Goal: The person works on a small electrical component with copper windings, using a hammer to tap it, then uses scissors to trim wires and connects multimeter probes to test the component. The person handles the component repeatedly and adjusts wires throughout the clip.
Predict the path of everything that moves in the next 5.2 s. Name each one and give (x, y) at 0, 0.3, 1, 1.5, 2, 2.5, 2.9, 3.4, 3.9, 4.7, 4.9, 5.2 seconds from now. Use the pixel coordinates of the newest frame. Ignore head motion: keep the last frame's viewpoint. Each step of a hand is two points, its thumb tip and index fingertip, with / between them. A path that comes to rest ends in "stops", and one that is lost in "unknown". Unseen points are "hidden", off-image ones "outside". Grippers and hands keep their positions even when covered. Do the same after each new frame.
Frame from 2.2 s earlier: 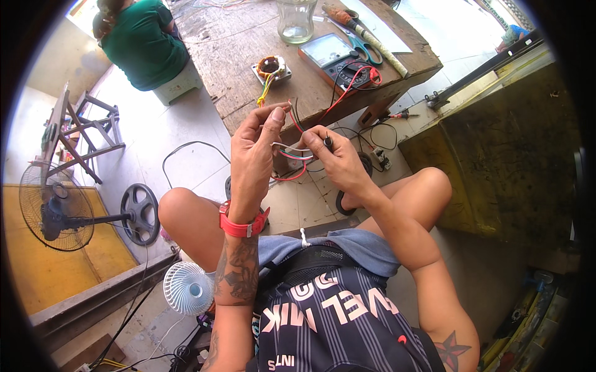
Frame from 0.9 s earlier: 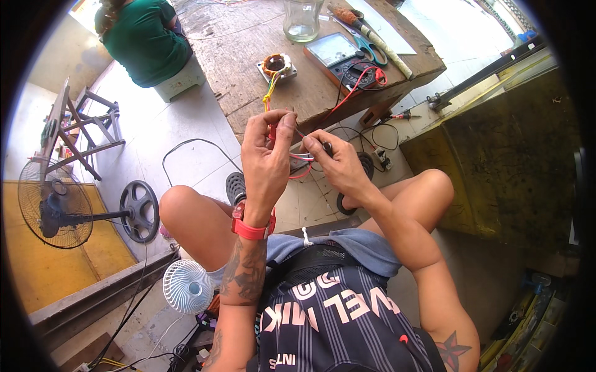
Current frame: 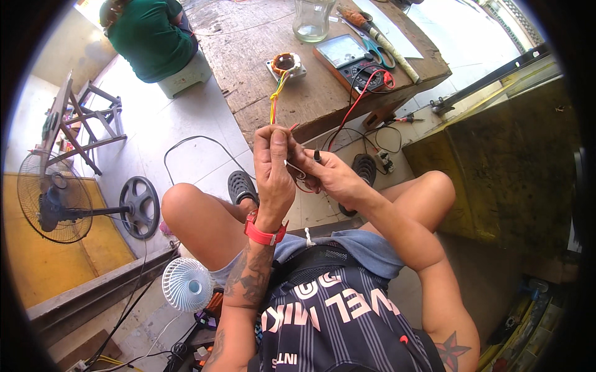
red multimeter probe: (277, 161) (276, 169) hidden hidden hidden (283, 191) (288, 194) hidden hidden (287, 187) (288, 190) (280, 190)
black multimeter probe: (317, 156) (326, 162) (297, 177) (311, 159) (314, 153) (315, 147) hidden hidden hidden hidden hidden hidden
left hand: (277, 133)/(286, 132) (256, 132)/(263, 130) (262, 136)/(269, 136) (256, 142)/(260, 142) (256, 145)/(258, 143) (259, 146)/(265, 144) (275, 150)/(279, 148) (276, 152)/(274, 145) (287, 154)/(286, 147) (274, 147)/(274, 141) (276, 148)/(277, 142) (280, 150)/(281, 144)
right hand: (295, 157)/(296, 171) (302, 159)/(310, 136) (280, 181)/(273, 160) (310, 163)/(297, 140) (304, 165)/(292, 155) (310, 153)/(303, 138) (306, 150)/(296, 138) (304, 151)/(295, 141) (305, 148)/(295, 138) (313, 141)/(306, 128) (309, 145)/(300, 131) (304, 146)/(296, 136)

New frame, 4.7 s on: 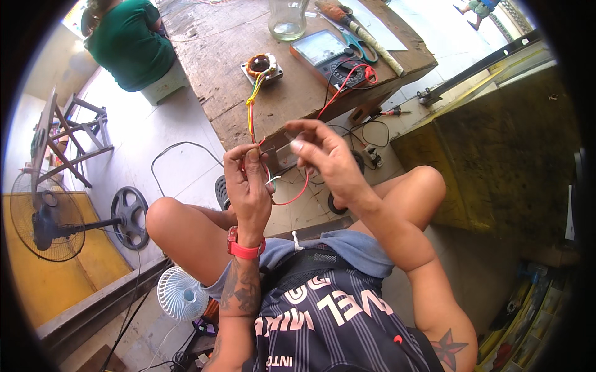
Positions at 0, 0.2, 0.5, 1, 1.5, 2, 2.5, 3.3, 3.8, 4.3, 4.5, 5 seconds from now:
red multimeter probe: (269, 193) (271, 197) (263, 197) (249, 197) (245, 195) (246, 196) (247, 197) (247, 198) (256, 198) (258, 204) (253, 195) (223, 183)
black multimeter probe: hidden hidden hidden (310, 143) (280, 146) (270, 137) (276, 133) (272, 132) (293, 77) hidden hidden hidden
left hand: (253, 153)/(253, 147) (255, 155)/(256, 148) (260, 156)/(260, 149) (214, 156)/(218, 151) (205, 156)/(210, 151) (207, 157)/(212, 153) (207, 157)/(213, 153) (207, 158)/(213, 153) (215, 155)/(220, 149) (225, 158)/(232, 152) (223, 159)/(230, 150) (199, 171)/(206, 162)
right hand: (293, 145)/(285, 131) (288, 149)/(279, 134) (285, 150)/(276, 140) (294, 145)/(288, 138) (276, 152)/(270, 137) (267, 142)/(266, 128) (272, 137)/(269, 124) (269, 134)/(269, 120) (282, 88)/(289, 70) (282, 93)/(286, 75) (288, 151)/(281, 138) (272, 117)/(275, 98)

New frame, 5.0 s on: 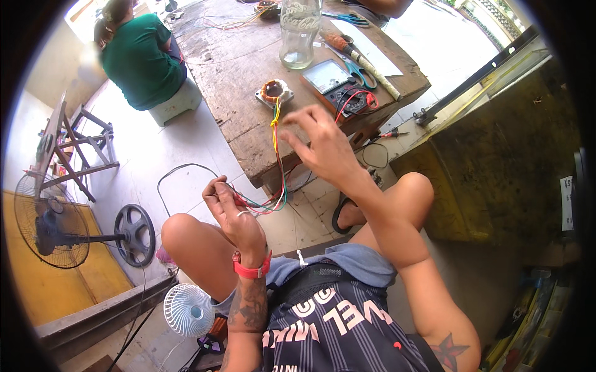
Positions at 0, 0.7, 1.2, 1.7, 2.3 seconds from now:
copper-wound motor stator with colored wires: (274, 93) (262, 90) outside (203, 40) (211, 20)
red multimeter probe: (239, 200) (254, 201) (259, 200) (268, 204) (267, 159)
left hand: (217, 188)/(224, 179) (225, 188)/(234, 189) (237, 186)/(246, 186) (248, 188)/(257, 187) (206, 113)/(224, 108)
right hand: (286, 140)/(288, 122) (257, 107)/(265, 92) (151, 15)/(163, 7) (193, 50)/(210, 34) (297, 201)/(286, 178)

